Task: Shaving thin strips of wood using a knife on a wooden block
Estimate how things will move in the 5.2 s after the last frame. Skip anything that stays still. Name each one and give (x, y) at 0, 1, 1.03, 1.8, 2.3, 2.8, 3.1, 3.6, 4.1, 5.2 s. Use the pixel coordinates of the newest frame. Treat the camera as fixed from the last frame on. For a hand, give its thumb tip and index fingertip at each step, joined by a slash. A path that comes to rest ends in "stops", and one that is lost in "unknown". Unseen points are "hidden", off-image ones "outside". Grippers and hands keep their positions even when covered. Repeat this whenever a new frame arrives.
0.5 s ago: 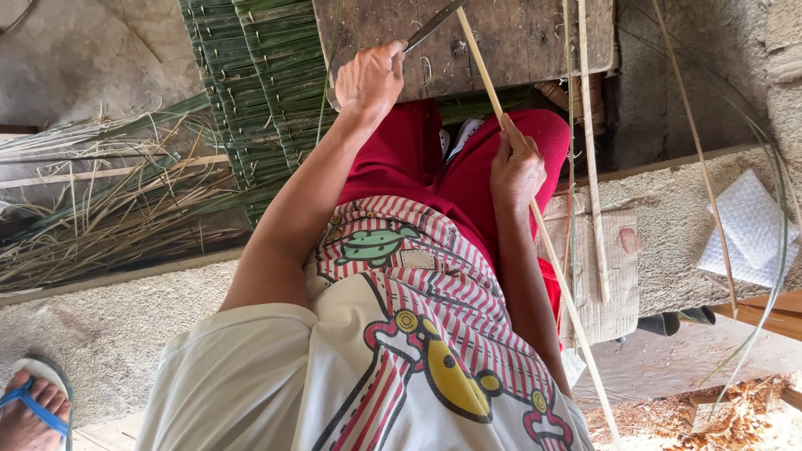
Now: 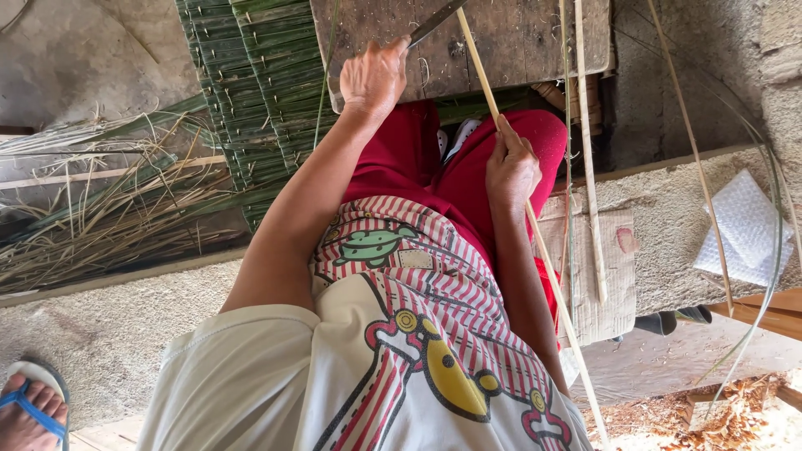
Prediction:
metal knife: (421, 33) (432, 18) (432, 17) (430, 35) (425, 35) (424, 32) (425, 30) (422, 21) (424, 33) (420, 30)
long thin pale wood strip: (531, 213) (527, 216) (527, 217) (528, 218) (527, 225) (525, 227) (525, 233) (527, 242) (527, 227) (526, 233)
left hand: (397, 48)/(403, 39) (409, 33)/(415, 25) (410, 31)/(417, 22) (402, 54)/(405, 51) (402, 49)/(404, 48) (402, 40)/(406, 33) (401, 39)/(404, 31) (401, 28)/(404, 26) (401, 49)/(408, 43) (400, 41)/(404, 33)
right hand: (502, 137)/(503, 119) (504, 147)/(506, 130) (504, 149)/(506, 133) (500, 148)/(501, 133) (499, 154)/(500, 137) (498, 158)/(498, 140) (496, 162)/(498, 144) (501, 175)/(503, 159) (498, 154)/(499, 137) (496, 162)/(498, 146)

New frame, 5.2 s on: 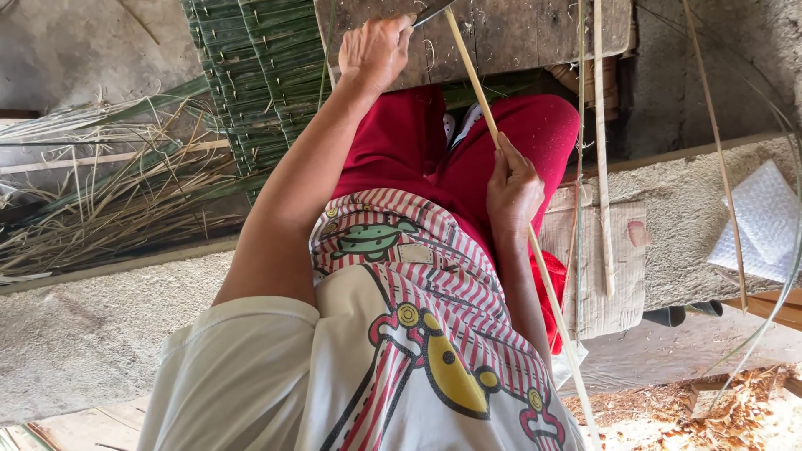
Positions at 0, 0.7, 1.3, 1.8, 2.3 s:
metal knife: (425, 15) (424, 14) (424, 11) (411, 5) (422, 32)
left hand: (404, 26)/(408, 18) (401, 16)/(404, 19) (399, 19)/(403, 14) (389, 15)/(393, 19) (396, 43)/(403, 35)
right hand: (502, 156)/(504, 139) (511, 171)/(513, 154) (511, 161)/(514, 142) (523, 189)/(526, 172) (522, 181)/(524, 165)

